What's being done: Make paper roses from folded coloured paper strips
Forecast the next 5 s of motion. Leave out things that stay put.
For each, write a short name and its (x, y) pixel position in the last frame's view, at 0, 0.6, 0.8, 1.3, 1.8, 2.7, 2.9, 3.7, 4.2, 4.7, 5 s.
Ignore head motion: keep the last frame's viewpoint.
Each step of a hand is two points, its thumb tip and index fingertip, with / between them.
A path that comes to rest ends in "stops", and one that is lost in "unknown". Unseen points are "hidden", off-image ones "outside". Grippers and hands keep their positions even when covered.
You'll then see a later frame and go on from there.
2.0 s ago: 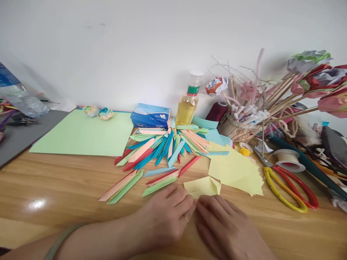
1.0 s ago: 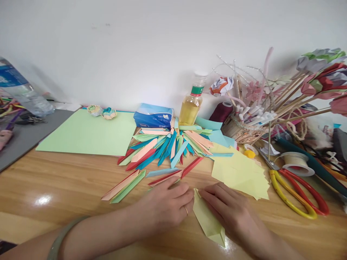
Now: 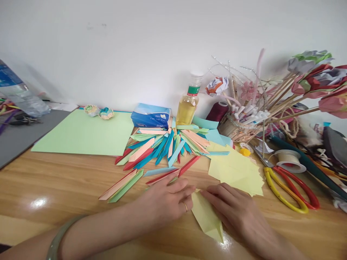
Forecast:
yellow paper folded into a strip: (207, 216) (207, 213) (208, 202) (202, 198) (204, 192) (202, 189) (202, 189) (203, 188) (201, 189) (207, 197) (203, 205)
left hand: (182, 202)/(188, 199) (182, 201)/(188, 197) (185, 200)/(188, 198) (187, 200)/(186, 205) (190, 196)/(188, 204) (193, 191)/(192, 199) (191, 190)/(191, 196) (193, 192)/(198, 196) (190, 199)/(195, 198) (190, 197)/(195, 188) (197, 206)/(201, 190)
right hand: (213, 202)/(201, 198) (224, 204)/(212, 203) (235, 213)/(224, 204) (225, 210)/(211, 198) (223, 204)/(216, 201) (218, 192)/(217, 199) (218, 192)/(218, 199) (222, 201)/(211, 195) (227, 208)/(212, 195) (228, 243)/(205, 223) (226, 211)/(207, 199)

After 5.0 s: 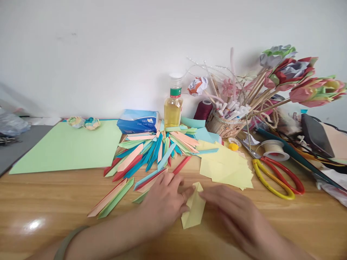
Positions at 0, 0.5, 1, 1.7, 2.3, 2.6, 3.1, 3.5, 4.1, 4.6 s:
yellow paper folded into a strip: (194, 207) (193, 196) (191, 194) (190, 190) (189, 189) (189, 189) (189, 189) (189, 189) (194, 187) (189, 190)
left hand: (190, 207)/(193, 191) (179, 196)/(181, 201) (180, 200)/(180, 207) (177, 190)/(179, 196) (175, 188)/(174, 195) (177, 192)/(177, 196) (176, 190)/(177, 195) (172, 192)/(182, 189) (181, 206)/(190, 197) (179, 214)/(187, 197)
right hand: (215, 210)/(196, 200) (209, 198)/(200, 190) (206, 199)/(199, 191) (205, 188)/(204, 196) (204, 188)/(203, 195) (204, 188)/(203, 195) (205, 188)/(204, 194) (207, 189)/(201, 188) (209, 194)/(197, 189) (208, 209)/(192, 191)

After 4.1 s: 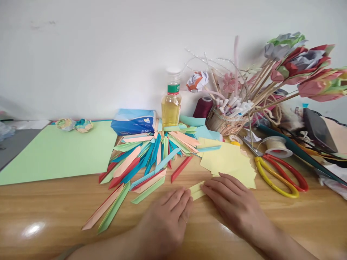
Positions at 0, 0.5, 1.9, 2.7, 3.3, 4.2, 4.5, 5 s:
yellow paper folded into a strip: (196, 191) (192, 193) (194, 195) (197, 194) (194, 195) (186, 198) (189, 197) (193, 197)
left hand: (183, 212)/(193, 201) (182, 221)/(189, 201) (182, 194)/(183, 204) (178, 196)/(191, 192) (167, 205)/(182, 200) (166, 208)/(179, 202) (163, 208)/(177, 202) (159, 214)/(173, 205)
right hand: (213, 198)/(200, 192) (212, 213)/(194, 194) (205, 188)/(206, 195) (207, 186)/(206, 191) (211, 185)/(209, 191) (208, 230)/(193, 200) (214, 227)/(199, 198) (224, 223)/(214, 194)

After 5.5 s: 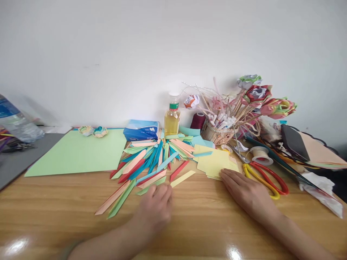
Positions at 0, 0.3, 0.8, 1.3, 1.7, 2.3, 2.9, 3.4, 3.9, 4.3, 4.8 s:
yellow paper folded into a strip: (183, 178) (184, 165) (183, 175) stops
yellow paper sheet: (221, 165) (220, 166) (220, 163) (202, 211) (202, 214) (199, 207) stops
left hand: (166, 193)/(170, 191) (169, 178)/(172, 174) (189, 210)/(193, 207) (184, 212)/(181, 223) (185, 213)/(186, 219) (179, 204)/(183, 203) (179, 200)/(182, 207) (181, 199)/(183, 210) (181, 199)/(185, 209) (181, 199)/(182, 209) (193, 208)/(200, 204)
right hand: (227, 182)/(219, 175) (232, 177)/(230, 171) (235, 182)/(229, 175) (219, 222)/(212, 206) (224, 221)/(213, 214) (218, 207)/(220, 217) (215, 205)/(220, 216) (214, 204)/(219, 216) (214, 204)/(219, 217) (213, 205)/(219, 217) (216, 202)/(219, 203)

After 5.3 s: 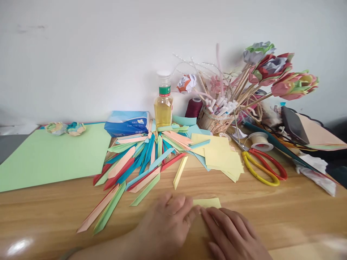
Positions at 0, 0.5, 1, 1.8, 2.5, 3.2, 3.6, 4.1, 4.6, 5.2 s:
yellow paper sheet: (203, 204) (198, 207) (197, 208) (213, 220) (222, 233) (210, 233) (206, 226) (208, 226) (200, 201) (193, 189)
left hand: (191, 218)/(200, 206) (171, 225)/(182, 212) (171, 224)/(182, 212) (205, 221)/(203, 208) (210, 231)/(216, 217) (202, 231)/(212, 214) (202, 228)/(210, 209) (196, 221)/(208, 212) (191, 257)/(201, 242) (180, 217)/(183, 209)
right hand: (209, 240)/(201, 213) (230, 243)/(222, 214) (212, 236)/(207, 209) (223, 221)/(213, 210) (226, 241)/(219, 222) (233, 248)/(220, 236) (227, 245)/(213, 238) (225, 244)/(216, 240) (208, 229)/(201, 225) (198, 209)/(195, 212)

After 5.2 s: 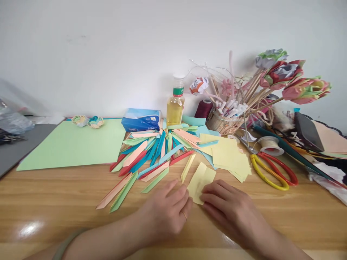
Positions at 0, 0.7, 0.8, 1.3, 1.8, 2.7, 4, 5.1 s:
yellow paper sheet: (201, 183) (200, 180) (200, 180) (201, 181) (200, 210) (207, 217) (206, 217) (201, 186)
left hand: (187, 207)/(190, 201) (190, 208)/(193, 205) (190, 206)/(191, 206) (188, 203)/(188, 203) (186, 201)/(188, 200) (185, 201)/(194, 194) (181, 204)/(194, 197) (186, 205)/(194, 199)
right hand: (205, 201)/(202, 204) (205, 192)/(204, 202) (206, 192)/(205, 201) (209, 202)/(200, 200) (204, 206)/(194, 204) (207, 195)/(198, 196) (211, 200)/(197, 193) (203, 199)/(198, 203)

